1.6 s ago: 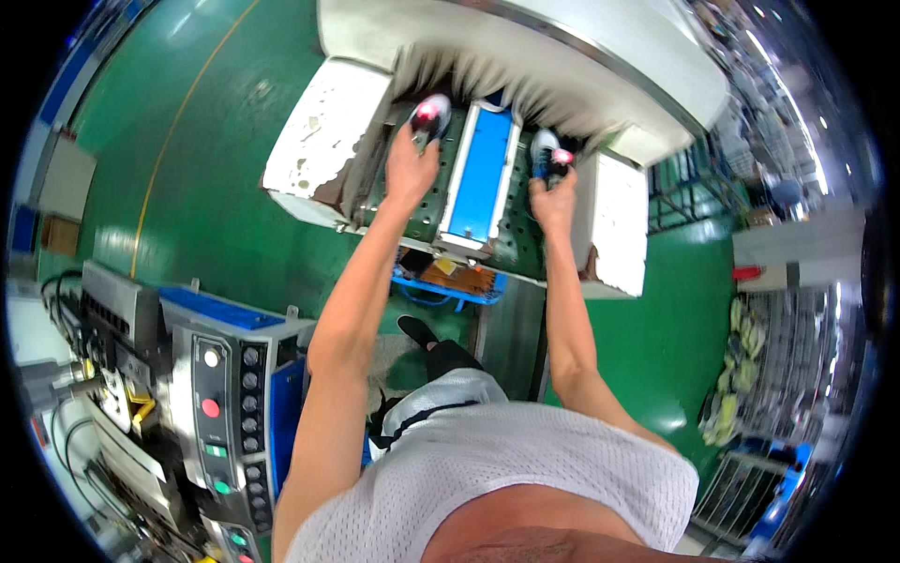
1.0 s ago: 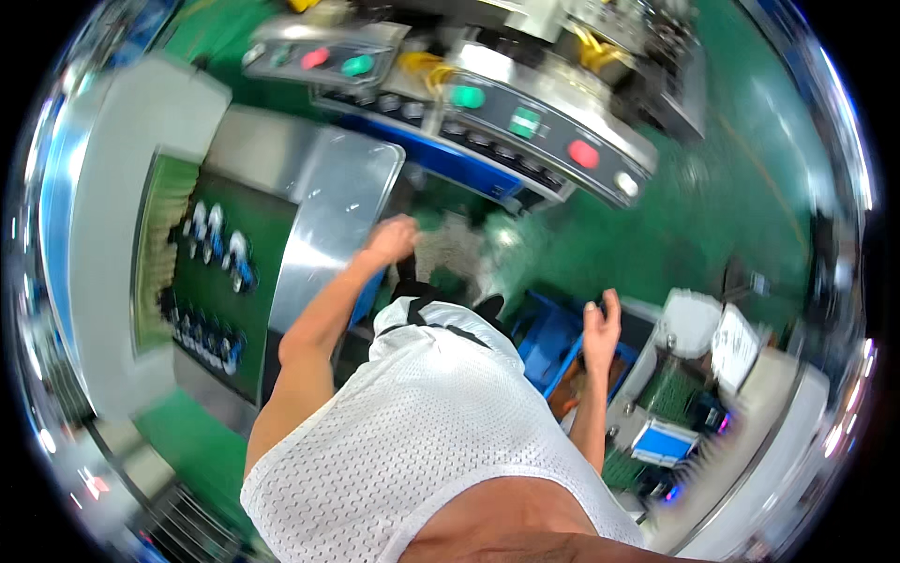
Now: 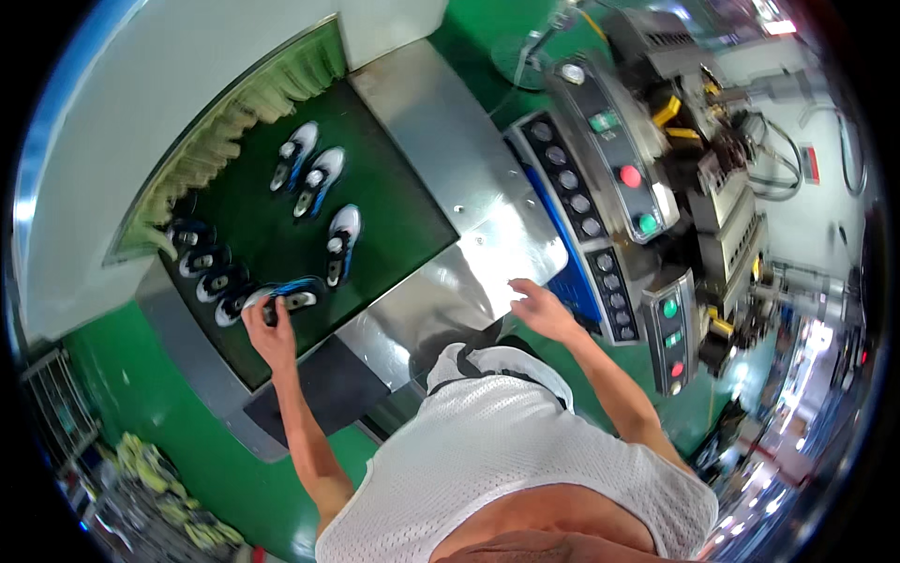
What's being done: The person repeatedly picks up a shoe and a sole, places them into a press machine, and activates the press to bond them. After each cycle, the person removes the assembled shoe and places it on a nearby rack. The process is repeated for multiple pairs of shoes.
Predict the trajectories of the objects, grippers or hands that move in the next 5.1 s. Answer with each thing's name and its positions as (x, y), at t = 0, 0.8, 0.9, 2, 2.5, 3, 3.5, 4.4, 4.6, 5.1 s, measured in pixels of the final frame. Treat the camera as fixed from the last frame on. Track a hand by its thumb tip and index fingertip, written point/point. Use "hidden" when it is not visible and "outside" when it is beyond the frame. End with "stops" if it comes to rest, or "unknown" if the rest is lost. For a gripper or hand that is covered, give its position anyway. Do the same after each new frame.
white, black and blue sneaker: (285, 297) (737, 393) (729, 398) (730, 373) (717, 255) (741, 270) stops
white, black and blue sneaker: hidden (758, 310) (758, 310) (716, 261) (608, 297) (509, 249) (517, 260) stops
white, black and blue sneaker: (342, 243) (342, 243) (342, 243) (342, 243) (342, 243) (342, 243) (356, 255) (677, 303) (733, 311) (740, 300)
left hand: (280, 299)/(269, 297) (729, 313)/(744, 299) (731, 309)/(742, 295) (718, 262)/(714, 237) (579, 307)/(585, 267) (508, 272)/(492, 246) (359, 265)/(334, 250) (629, 248)/(622, 211) (624, 236)/(629, 216) (650, 211)/(657, 188)
right hand: (511, 310)/(513, 286) (696, 390)/(689, 370) (694, 396)/(687, 380) (699, 377)/(697, 371) (701, 247)/(705, 257) (697, 280)/(717, 273) (612, 336)/(638, 314) (682, 298)/(656, 288) (709, 320)/(689, 296) (715, 317)/(700, 278)

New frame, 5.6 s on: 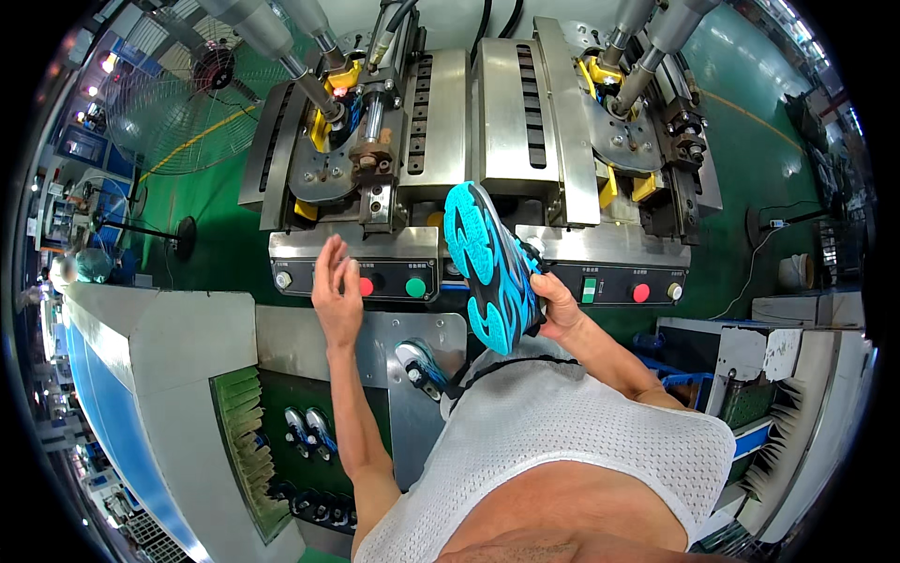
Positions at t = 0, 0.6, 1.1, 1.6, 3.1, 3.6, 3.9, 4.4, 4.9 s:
white, black and blue sneaker: (422, 370) (422, 370) (422, 370) (422, 370) (425, 364) (665, 431) (730, 478) (763, 455) (763, 455)
white, black and blue sneaker: (492, 267) (495, 258) (470, 232) (360, 118) hidden hidden hidden hidden hidden
white, black and blue sneaker: (342, 113) (349, 114) (346, 116) (314, 337) (379, 421) (657, 423) (758, 415) (780, 399) (780, 399)
left hand: (350, 263)/(333, 238) (357, 135)/(336, 127) (344, 119)/(322, 124) (341, 366)/(320, 362) (399, 420)/(377, 416) (618, 418)/(622, 385) (737, 419)/(751, 395) (708, 428)/(719, 408) (358, 495)/(354, 499)
right hand: (531, 278)/(489, 262) (526, 286)/(504, 269) (491, 256)/(482, 237) (356, 111)/(374, 106) (426, 380)/(439, 354) (650, 439)/(658, 427) (722, 476)/(725, 486) (747, 443)/(760, 445) (572, 376)/(575, 354)

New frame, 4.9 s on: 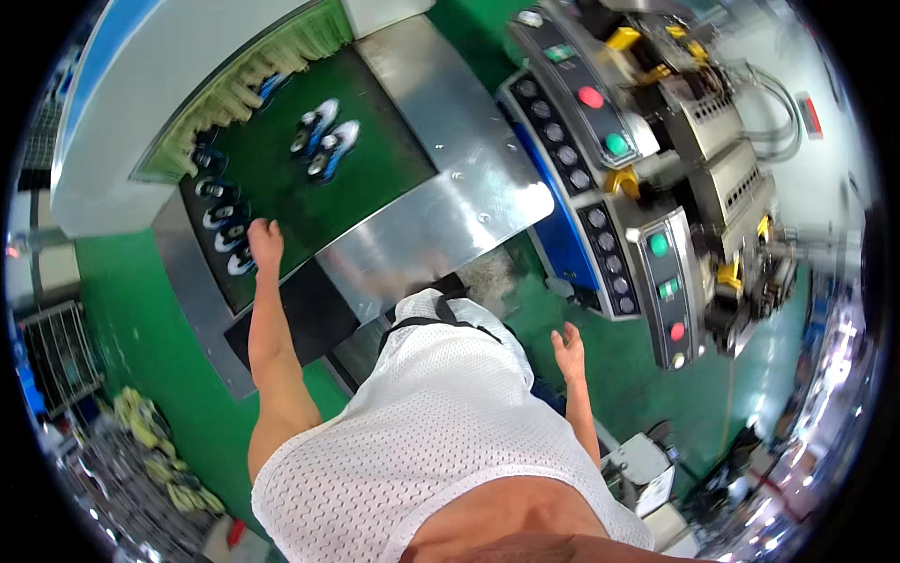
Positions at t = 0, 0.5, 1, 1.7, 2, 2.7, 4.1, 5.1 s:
white, black and blue sneaker: (752, 251) (752, 251) (752, 251) (752, 251) (715, 229) (692, 232) (477, 197) (477, 197)
white, black and blue sneaker: (246, 259) (258, 250) (410, 163) (694, 345) (687, 363) (726, 238) hidden (763, 233)
white, black and blue sneaker: (333, 149) (333, 149) (333, 149) (333, 149) (333, 149) (333, 149) (342, 165) (670, 192)
left hand: (276, 223)/(267, 221) (247, 242)/(242, 243) (420, 181)/(418, 165) (727, 246)/(731, 231) (714, 233)/(711, 222) (663, 222)/(679, 194) (349, 173)/(341, 161) (597, 131)/(605, 122)
right hand: (556, 333)/(569, 324) (554, 311)/(562, 312) (426, 214)/(440, 174) (688, 361)/(681, 349) (673, 380)/(668, 372) (727, 235)/(725, 245) (581, 300)/(603, 280) (692, 224)/(668, 202)

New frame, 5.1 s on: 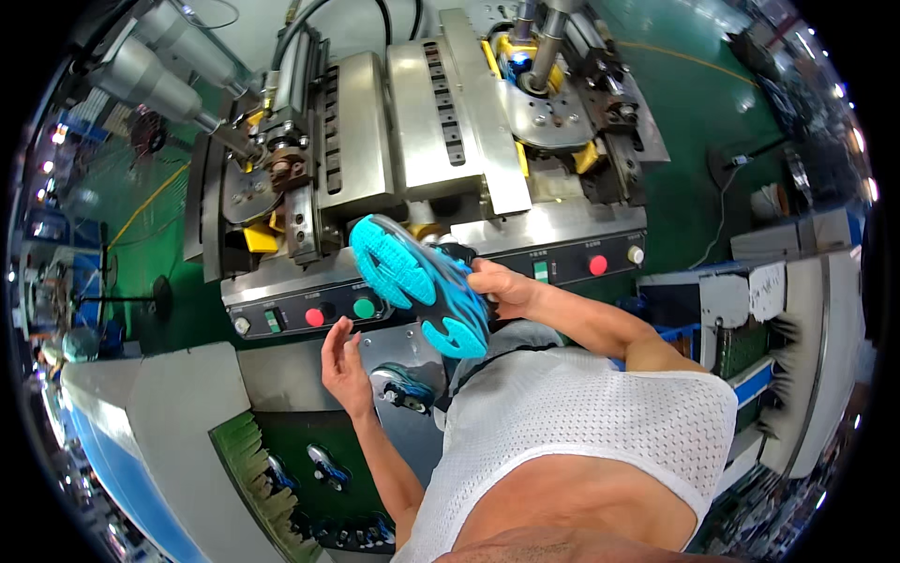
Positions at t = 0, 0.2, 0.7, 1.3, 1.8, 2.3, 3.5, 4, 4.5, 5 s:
white, black and blue sneaker: (402, 388) (402, 388) (402, 388) (402, 388) (402, 388) (402, 388) (402, 388) (396, 386) (449, 389) (725, 428)
white, black and blue sneaker: (267, 134) (267, 134) (267, 134) (267, 134) (278, 151) (268, 154) (368, 440) (368, 457) (415, 418) (745, 405)
white, black and blue sneaker: (420, 286) (433, 266) (414, 292) (408, 278) (411, 247) (375, 236) (258, 207) (258, 207) hidden hidden
left hand: (346, 343)/(338, 324) (343, 336)/(334, 317) (346, 351)/(332, 334) (272, 236)/(261, 215) (290, 164)/(269, 156) (271, 157)/(249, 160) (410, 419)/(392, 429) (407, 430)/(394, 433) (427, 405)/(404, 394) (693, 387)/(699, 359)
right hand: (462, 285)/(432, 288) (481, 273)/(436, 262) (469, 285)/(427, 271) (457, 283)/(432, 277) (465, 291)/(447, 266) (421, 259)/(417, 241) (293, 237)/(281, 202) (410, 390)/(397, 360) (453, 393)/(464, 364) (709, 431)/(717, 432)

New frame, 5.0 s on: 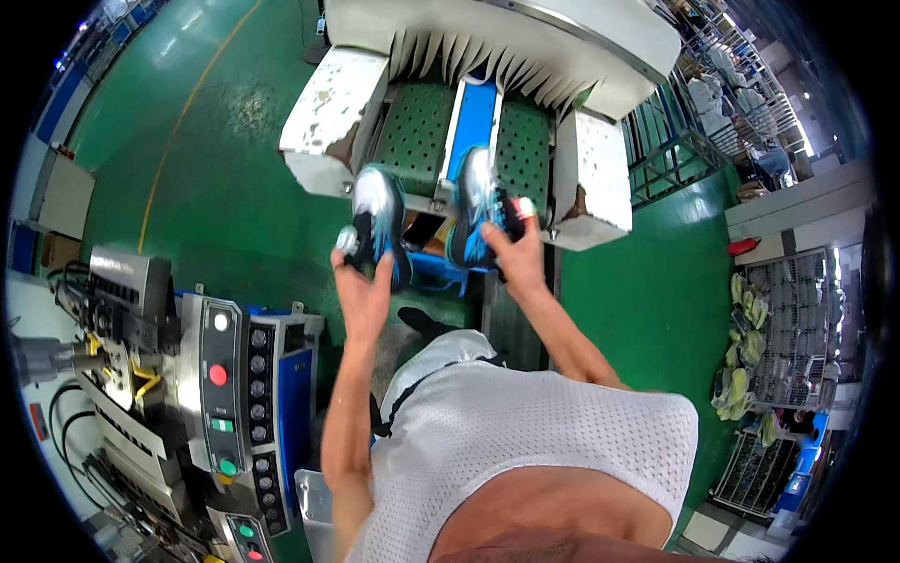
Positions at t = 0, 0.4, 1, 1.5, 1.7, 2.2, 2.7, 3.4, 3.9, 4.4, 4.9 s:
white, black and blue sneaker: (480, 208) (516, 109) (417, 161) hidden hidden hidden hidden hidden hidden hidden hidden
white, black and blue sneaker: (377, 225) (408, 68) hidden hidden hidden hidden (235, 178) hidden hidden hidden hidden
white, black and blue sneaker: (94, 347) (94, 347) (94, 347) (94, 347) (94, 347) (94, 347) (94, 347) (131, 335) (274, 492) (340, 496) (333, 500)
white, black and blue sneaker: (512, 533) (512, 533) (512, 533) (515, 520) (502, 539) outside (201, 429) (184, 322) (133, 324) (109, 335) (109, 335)
left hand: (390, 253)/(359, 232) (438, 93)/(415, 80) (422, 527)/(422, 531) (521, 526)/(526, 523) (507, 541)/(511, 540) outside (160, 447)/(138, 443) (128, 350)/(133, 359) (311, 507)/(296, 512) (345, 478)/(348, 494) (410, 547)/(417, 556)
right hand: (486, 225)/(506, 200) (519, 113)/(550, 105) (329, 362)/(308, 348) (330, 370)/(320, 360) (318, 418)/(309, 413) (385, 556)/outside (216, 420)/(213, 398) (209, 335)/(210, 326) (139, 331)/(138, 310) (140, 388)/(122, 367) (265, 416)/(230, 425)

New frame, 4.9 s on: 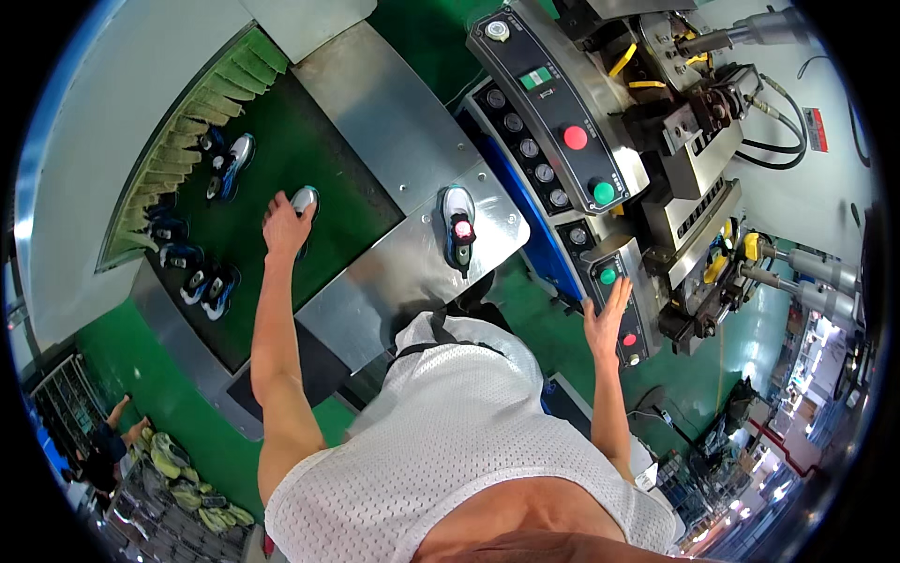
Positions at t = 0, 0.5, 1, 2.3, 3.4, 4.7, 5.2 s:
white, black and blue sneaker: hidden hidden hidden (730, 101) (645, 60) (392, 235) (387, 239)
white, black and blue sneaker: (300, 215) (377, 231) (598, 255) (657, 271) (663, 257) (641, 60) (642, 61)
left hand: (314, 211)/(290, 199) (368, 246)/(361, 219) (573, 217)/(576, 185) (532, 165)/(533, 134) (623, 57)/(624, 36) (391, 260)/(365, 246) (396, 263)/(375, 245)
right hand: (586, 303)/(618, 280) (513, 280)/(518, 261) (634, 291)/(597, 267) (659, 299)/(640, 273) (661, 289)/(651, 261) (628, 41)/(630, 50) (511, 220)/(539, 182)

